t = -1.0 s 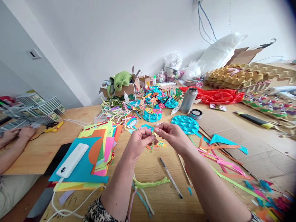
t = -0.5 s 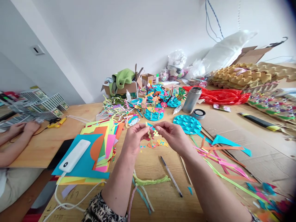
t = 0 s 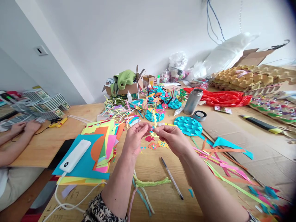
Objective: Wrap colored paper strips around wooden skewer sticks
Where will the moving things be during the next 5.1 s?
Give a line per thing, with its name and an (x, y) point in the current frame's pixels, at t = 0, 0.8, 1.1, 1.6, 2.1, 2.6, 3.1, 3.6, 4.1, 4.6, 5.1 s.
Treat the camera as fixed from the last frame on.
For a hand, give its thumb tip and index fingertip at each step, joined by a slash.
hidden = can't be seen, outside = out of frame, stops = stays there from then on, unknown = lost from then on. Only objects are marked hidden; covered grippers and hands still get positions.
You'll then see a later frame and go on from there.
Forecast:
coiled yellow paper strip: (154, 119) (159, 120) (160, 120) (159, 123) (158, 120) (166, 124) (166, 124) (165, 127) (162, 128) (164, 124) (166, 127)
left hand: (151, 126)/(149, 125) (159, 134)/(158, 134) (155, 133)/(156, 135) (157, 135)/(157, 135) (155, 133)/(156, 135) (158, 134)/(156, 130) (161, 135)/(157, 132) (161, 135)/(158, 132) (162, 135)/(158, 131) (162, 134)/(158, 132) (163, 137)/(161, 138)
right hand: (154, 130)/(156, 135) (158, 129)/(159, 133) (157, 130)/(160, 135) (157, 133)/(161, 140) (158, 128)/(159, 133) (162, 126)/(163, 129) (160, 126)/(161, 129) (161, 126)/(161, 129) (160, 125)/(161, 129) (161, 124)/(160, 127) (164, 121)/(164, 126)

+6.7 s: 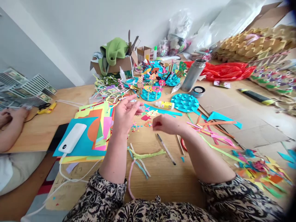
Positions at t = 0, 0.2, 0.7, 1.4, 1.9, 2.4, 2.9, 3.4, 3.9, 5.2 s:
long pale yellow paper strip: (142, 155) (140, 155) (137, 133) (138, 100) (138, 104) (140, 109) (145, 115) (163, 135) (162, 115) (157, 84)
wooden skewer stick: (179, 144) (179, 144) (179, 144) (179, 144) (179, 144) (178, 136) (178, 122) (158, 99) (127, 89) (144, 102)
left hand: (142, 101)/(139, 95) (139, 100)/(136, 95) (134, 98)/(134, 95) (127, 96)/(127, 96) (123, 97)/(123, 97) (126, 96)/(127, 95) (138, 100)/(138, 100) (165, 119)/(165, 120) (148, 102)/(147, 101) (144, 104)/(146, 102)
right hand: (156, 128)/(155, 129) (151, 157)/(150, 154) (150, 135)/(150, 138) (155, 110)/(151, 107) (156, 115)/(152, 104) (175, 122)/(176, 125) (178, 116)/(180, 122) (154, 96)/(159, 104) (146, 105)/(145, 111) (156, 98)/(156, 104)

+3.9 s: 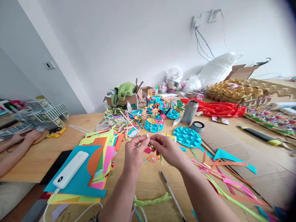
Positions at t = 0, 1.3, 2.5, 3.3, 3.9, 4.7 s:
long pale yellow paper strip: (160, 157) (157, 132) (151, 143) (167, 159) (166, 160) (166, 165)
wooden skewer stick: (133, 126) (146, 138) (149, 141) (117, 167) (119, 164) hidden
left hand: (150, 138)/(149, 136) (147, 140)/(149, 137) (151, 142)/(151, 138) (148, 143)/(153, 137) (149, 142)/(155, 136) (150, 143)/(148, 142)
right hand: (148, 141)/(148, 146) (157, 135)/(157, 141) (151, 141)/(153, 145) (151, 140)/(150, 144) (151, 138)/(152, 144) (151, 144)/(151, 149)

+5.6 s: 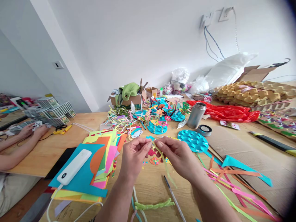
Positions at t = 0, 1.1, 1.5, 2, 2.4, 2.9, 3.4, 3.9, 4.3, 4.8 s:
long pale yellow paper strip: (164, 160) (148, 153) (151, 131) (152, 128) (158, 148) (154, 147) (155, 143) (154, 143) (161, 146) (156, 145)
wooden skewer stick: hidden (123, 171) (122, 168) (121, 165) (128, 167) (138, 169) (148, 171) (154, 162) (162, 156) (172, 148)
left hand: (153, 142)/(153, 143) (157, 144)/(156, 144) (157, 147)/(158, 147) (161, 151)/(159, 152) (161, 153)/(156, 153) (155, 142)/(151, 143) (150, 138)/(150, 138) (147, 138)/(147, 137) (154, 147)/(156, 146) (153, 144)/(156, 146)
right hand: (156, 143)/(154, 149) (160, 144)/(153, 146) (157, 144)/(158, 147) (164, 139)/(162, 142) (160, 147)/(156, 148) (155, 145)/(156, 152) (151, 149)/(151, 145) (150, 147)/(152, 152) (161, 148)/(167, 158) (158, 147)/(159, 145)

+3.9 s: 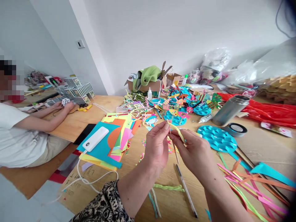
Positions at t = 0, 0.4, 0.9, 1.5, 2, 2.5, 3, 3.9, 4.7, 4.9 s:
long pale yellow paper strip: (178, 131) (185, 136) (179, 134) (172, 128) (174, 133) (171, 128) (171, 128) (174, 127) (175, 128) (176, 130)
wooden skewer stick: (175, 150) (186, 146) (201, 140) (224, 131) (264, 132) (230, 127) (226, 130) (206, 119) (213, 122) (219, 123)
left hand: (171, 124)/(171, 124) (176, 135)/(179, 135) (175, 132)/(178, 135) (169, 124)/(168, 129) (172, 126)/(165, 133) (169, 125)/(168, 134) (169, 124)/(165, 136) (170, 130)/(173, 130) (172, 131)/(174, 132) (174, 130)/(174, 134)
right hand: (172, 135)/(172, 140) (183, 138)/(189, 149) (180, 136)/(181, 135) (178, 135)/(174, 141) (179, 134)/(176, 137) (173, 132)/(169, 136) (173, 131)/(170, 132) (178, 128)/(177, 131) (179, 131)/(179, 134) (178, 133)/(178, 134)

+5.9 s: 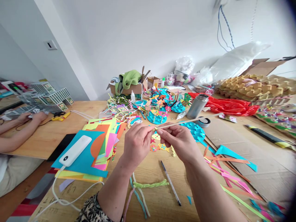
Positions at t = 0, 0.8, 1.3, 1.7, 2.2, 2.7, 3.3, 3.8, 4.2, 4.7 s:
wooden skewer stick: (186, 121) (194, 116) (190, 117) (192, 118) (190, 118) (191, 117) (187, 116) (184, 115) (185, 112) (179, 112)
left hand: (152, 131)/(156, 130) (159, 134)/(158, 130) (155, 133)/(158, 133) (158, 136)/(159, 145) (157, 133)/(158, 133) (158, 135)/(160, 138) (157, 134)/(159, 131) (158, 136)/(160, 141) (159, 137)/(161, 138) (155, 132)/(157, 132)
right hand: (155, 131)/(157, 135) (158, 132)/(162, 140) (159, 132)/(159, 137) (161, 136)/(159, 140) (159, 132)/(158, 136) (162, 133)/(158, 136) (159, 132)/(160, 136) (161, 133)/(158, 135) (162, 133)/(162, 138) (161, 132)/(158, 133)

